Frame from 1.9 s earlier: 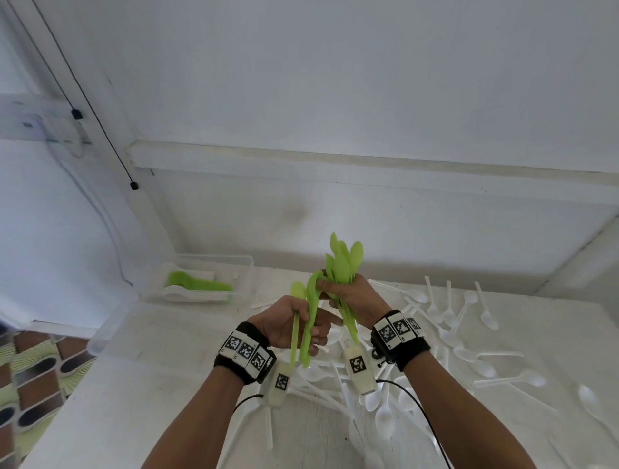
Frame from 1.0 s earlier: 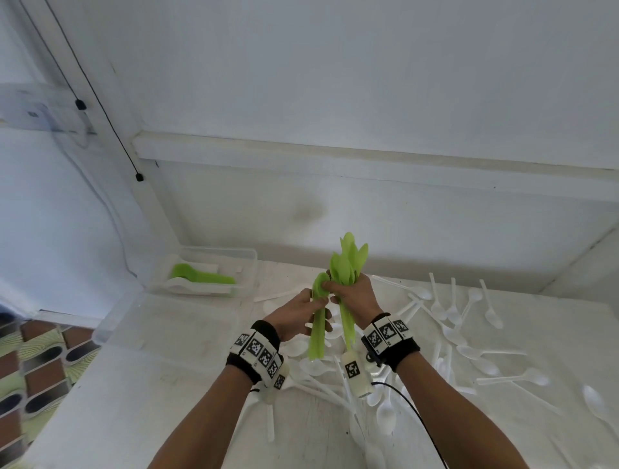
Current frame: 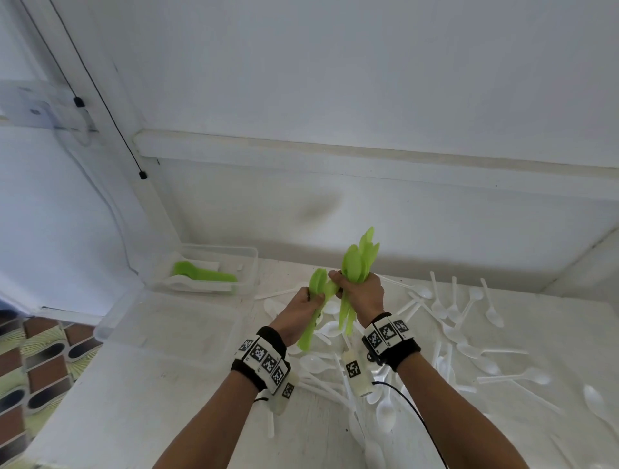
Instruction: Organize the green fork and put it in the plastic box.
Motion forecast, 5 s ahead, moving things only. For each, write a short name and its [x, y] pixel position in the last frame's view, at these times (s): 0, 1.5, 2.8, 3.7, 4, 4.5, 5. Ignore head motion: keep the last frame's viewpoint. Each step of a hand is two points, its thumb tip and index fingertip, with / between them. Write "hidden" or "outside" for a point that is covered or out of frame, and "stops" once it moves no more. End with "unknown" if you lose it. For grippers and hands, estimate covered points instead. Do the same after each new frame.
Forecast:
neat stack of green plastic cutlery: [312, 308] [307, 309] [308, 313] [301, 294] [300, 292] [296, 292] [299, 299]
loose bunch of green plastic cutlery: [354, 276] [337, 281] [337, 288] [332, 300] [336, 288] [327, 288] [330, 294]
left hand: [321, 295]/[323, 297] [318, 289]/[323, 302] [317, 297]/[317, 301] [308, 279]/[311, 286] [304, 278]/[310, 284] [300, 275]/[309, 283] [306, 284]/[312, 288]
right hand: [331, 272]/[337, 279] [324, 280]/[322, 294] [321, 285]/[326, 296] [311, 296]/[309, 304] [313, 291]/[319, 295] [309, 294]/[311, 298] [311, 296]/[316, 305]

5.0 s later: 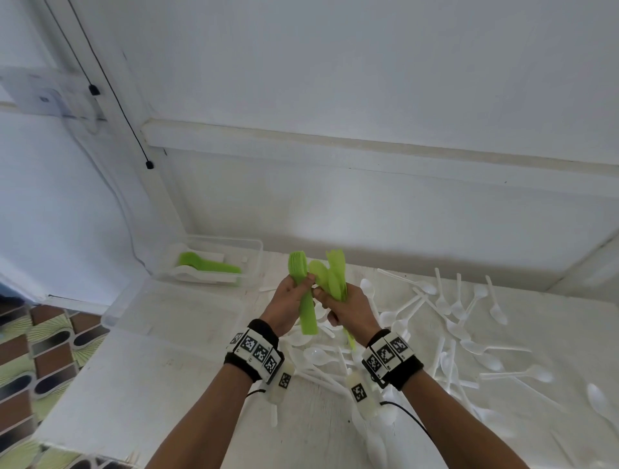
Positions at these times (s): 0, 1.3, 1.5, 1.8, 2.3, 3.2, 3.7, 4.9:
neat stack of green plastic cutlery: [304, 291] [297, 296] [307, 301] [312, 299] [312, 302] [308, 300] [300, 294] [308, 304]
loose bunch of green plastic cutlery: [336, 287] [339, 283] [335, 287] [339, 284] [332, 282] [326, 277] [338, 296] [345, 284]
left hand: [312, 277]/[318, 280] [306, 277]/[308, 283] [315, 282]/[321, 288] [319, 284]/[328, 286] [318, 289]/[330, 285] [316, 281]/[326, 284] [302, 277]/[311, 278] [318, 290]/[320, 286]
right hand: [317, 288]/[321, 297] [324, 275]/[328, 285] [321, 278]/[322, 285] [324, 275]/[327, 281] [319, 276]/[313, 283] [321, 279]/[318, 286] [322, 283]/[319, 294] [322, 269]/[325, 282]

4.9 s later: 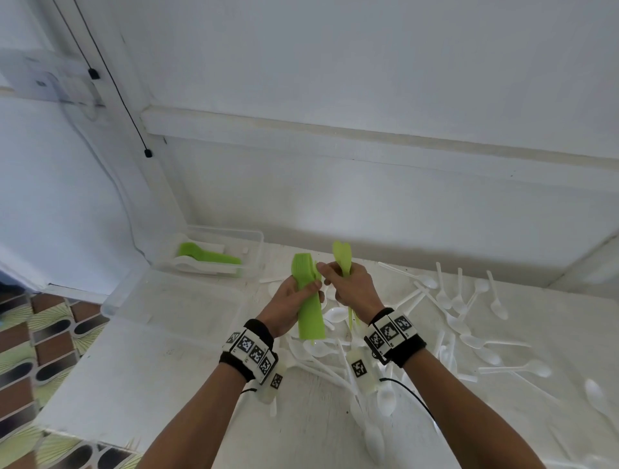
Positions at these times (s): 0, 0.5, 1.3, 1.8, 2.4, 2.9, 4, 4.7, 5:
loose bunch of green plastic cutlery: [346, 277] [345, 271] [331, 284] [329, 286] [325, 275] hidden hidden hidden hidden
left hand: [319, 282]/[321, 278] [320, 286]/[323, 283] [317, 283]/[319, 281] [318, 285]/[321, 280] [319, 287]/[319, 282] [328, 295]/[328, 283] [323, 299]/[329, 303] unknown
right hand: [323, 261]/[326, 274] [327, 261]/[326, 266] [322, 277]/[319, 283] [318, 277]/[317, 278] [328, 265]/[319, 281] [317, 267]/[313, 277] [324, 270]/[304, 274] unknown

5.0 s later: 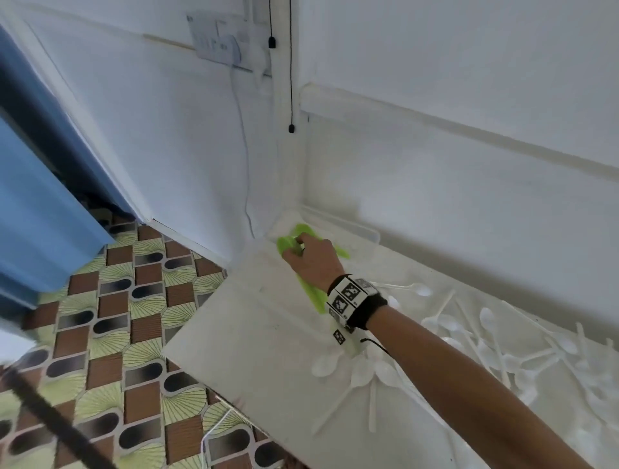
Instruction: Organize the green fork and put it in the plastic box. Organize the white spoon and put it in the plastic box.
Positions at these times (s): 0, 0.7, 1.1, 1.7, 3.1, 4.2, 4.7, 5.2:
large bunch of white plastic spoons: hidden hidden hidden hidden hidden [407, 339] [443, 345] [429, 359]
small bunch of white plastic spoons: hidden hidden hidden hidden hidden [355, 365] [359, 355] [388, 318]

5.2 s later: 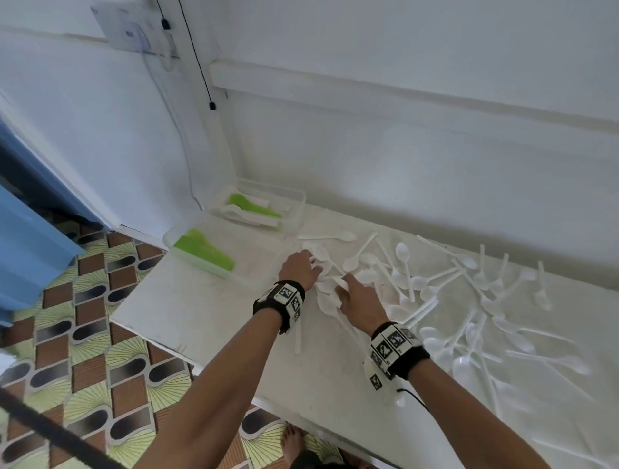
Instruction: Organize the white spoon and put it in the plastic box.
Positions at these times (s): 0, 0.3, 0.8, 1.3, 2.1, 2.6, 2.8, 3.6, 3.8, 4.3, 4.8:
large bunch of white plastic spoons: [343, 286] [333, 299] [342, 283] [374, 253] [352, 290] [358, 274] [375, 260] [322, 244] [323, 248] [339, 223] [350, 250]
small bunch of white plastic spoons: [312, 262] [313, 265] [300, 247] [305, 277] [319, 277] [324, 288] [326, 287] [283, 289] [282, 287] [300, 279] [317, 260]
left hand: [321, 267]/[311, 261] [321, 274]/[311, 269] [308, 248]/[305, 248] [314, 278]/[311, 280] [335, 286]/[319, 282] [332, 299]/[322, 287] [331, 292]/[324, 282] [300, 282]/[279, 300] [294, 286]/[280, 296] [309, 285]/[300, 291] [337, 260]/[326, 259]
right hand: [339, 289]/[341, 287] [325, 307]/[334, 294] [333, 284]/[337, 282] [371, 251]/[366, 247] [342, 299]/[350, 286] [351, 276]/[355, 264] [370, 249]/[368, 244] [315, 249]/[326, 243] [315, 256]/[324, 244] [328, 224]/[338, 217] [330, 246]/[337, 256]

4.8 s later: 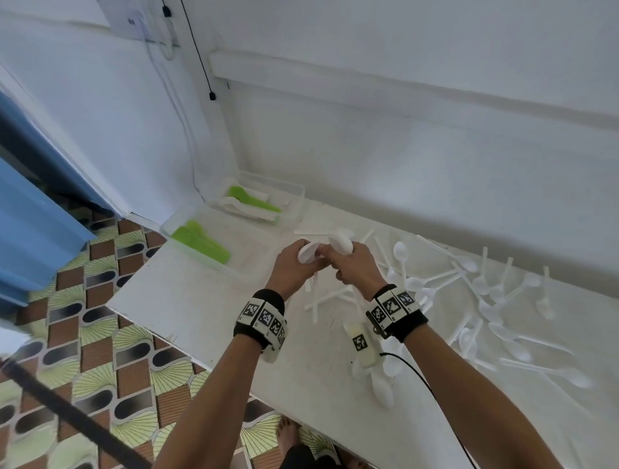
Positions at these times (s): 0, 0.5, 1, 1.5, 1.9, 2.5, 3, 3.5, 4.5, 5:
large bunch of white plastic spoons: [342, 248] [339, 249] [333, 254] [359, 275] [366, 271] [410, 257] [372, 233] [354, 254] [389, 275] [399, 258]
small bunch of white plastic spoons: [309, 257] [311, 271] [298, 263] [302, 240] [296, 239] [347, 214] [340, 232] [324, 230] [354, 292] [344, 295]
left hand: [328, 258]/[317, 256] [322, 244]/[332, 255] [299, 247]/[309, 245] [313, 248]/[292, 234] [304, 247]/[293, 247] [353, 219]/[349, 218] [337, 237]/[329, 227] [332, 229]/[323, 228] [354, 300]/[359, 292] [343, 298]/[350, 287]
right hand: [322, 243]/[329, 253] [322, 250]/[325, 254] [318, 245]/[318, 251] [341, 279]/[365, 270] [352, 281]/[367, 283] [400, 265]/[403, 253] [361, 242]/[370, 233] [358, 255]/[350, 248] [380, 290]/[400, 285] [376, 253]/[378, 264]

